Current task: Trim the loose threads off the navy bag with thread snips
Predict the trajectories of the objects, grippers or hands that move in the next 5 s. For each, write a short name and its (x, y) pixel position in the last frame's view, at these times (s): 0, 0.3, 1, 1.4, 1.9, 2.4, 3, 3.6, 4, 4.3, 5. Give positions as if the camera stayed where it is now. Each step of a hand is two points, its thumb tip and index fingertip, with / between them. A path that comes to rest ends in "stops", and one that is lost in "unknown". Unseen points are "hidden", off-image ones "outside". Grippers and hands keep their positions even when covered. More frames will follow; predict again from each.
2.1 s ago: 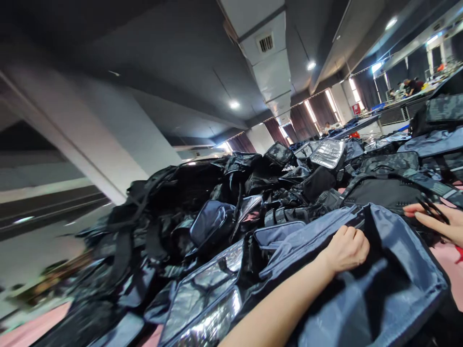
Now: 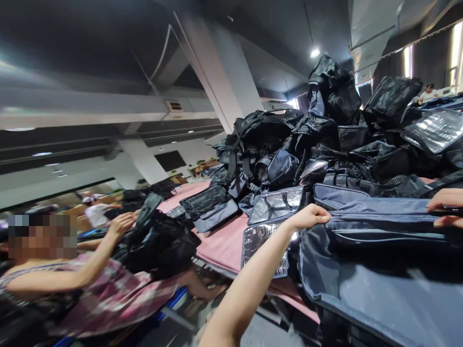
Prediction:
navy bag with blue-grey lining: (387, 265) (387, 269) (402, 272) (406, 270) (413, 271) (412, 272) (411, 268) (416, 271) (416, 269) (422, 269) (429, 275)
black thread snips: hidden hidden (430, 201) (439, 194) (436, 203) (433, 206) (424, 209) (436, 208) (433, 207) (434, 210) (442, 211)
left hand: (333, 221)/(332, 224) (331, 222)/(333, 222) (403, 219)/(399, 215) (399, 210)/(397, 213) (399, 210)/(396, 213) (401, 213)/(400, 218) (401, 215)/(402, 220) (403, 213)/(401, 220) (403, 210)/(405, 209) (420, 218)/(413, 214) (423, 218)/(420, 223)

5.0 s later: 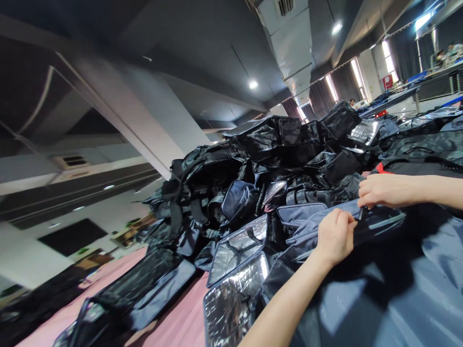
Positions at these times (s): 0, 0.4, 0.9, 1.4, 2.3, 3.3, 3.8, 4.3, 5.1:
black thread snips: (363, 209) (387, 212) (373, 229) (372, 231) (383, 229) (380, 234) (390, 231) (390, 231) (382, 228)
left hand: (352, 221)/(352, 226) (341, 229)/(340, 222) (345, 238)/(348, 235) (348, 241)/(350, 236) (355, 224)/(355, 225) (347, 231)/(351, 233) (359, 232)/(353, 228) (344, 220)/(346, 225) (352, 226)/(352, 229)
right hand: (367, 202)/(368, 210) (388, 216)/(375, 208) (371, 233)/(373, 228) (371, 233)/(373, 230) (377, 230)/(381, 231) (373, 236)/(378, 238) (384, 232)/(388, 235) (383, 232)/(388, 234) (379, 229)/(384, 231)

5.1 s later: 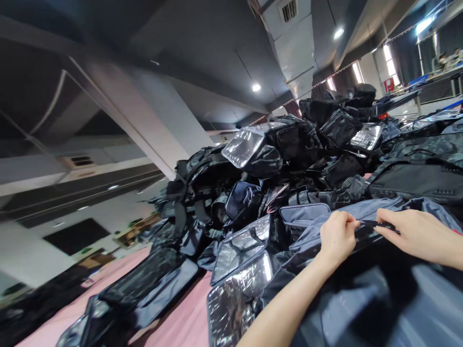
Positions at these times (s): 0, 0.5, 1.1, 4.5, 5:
navy bag with blue-grey lining: (375, 270) (373, 271) (372, 274) hidden (433, 256)
black camouflage bag with foil pockets: (268, 147) (268, 147) (268, 147) (260, 234) (265, 234)
left hand: (354, 224)/(355, 227) (348, 221)/(347, 227) (348, 224)/(348, 230) (275, 236)/(277, 232) (398, 211)/(400, 211)
right hand: (380, 227)/(385, 229) (369, 230)/(376, 233) (368, 233)/(375, 235) unknown

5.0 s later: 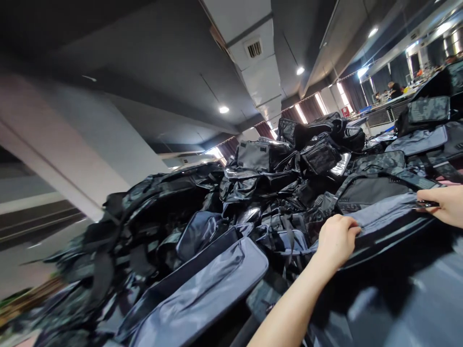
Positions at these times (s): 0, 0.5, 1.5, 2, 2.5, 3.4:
navy bag with blue-grey lining: (387, 270) (378, 266) (379, 270) (385, 270) (387, 271) (390, 273)
black thread snips: hidden (396, 226) (380, 237) (391, 239) (389, 235) (368, 234)
left hand: (356, 230)/(358, 229) (349, 228)/(351, 234) (348, 229)/(350, 236) (353, 230)/(351, 239) (362, 224)/(360, 232) (347, 225)/(350, 228)

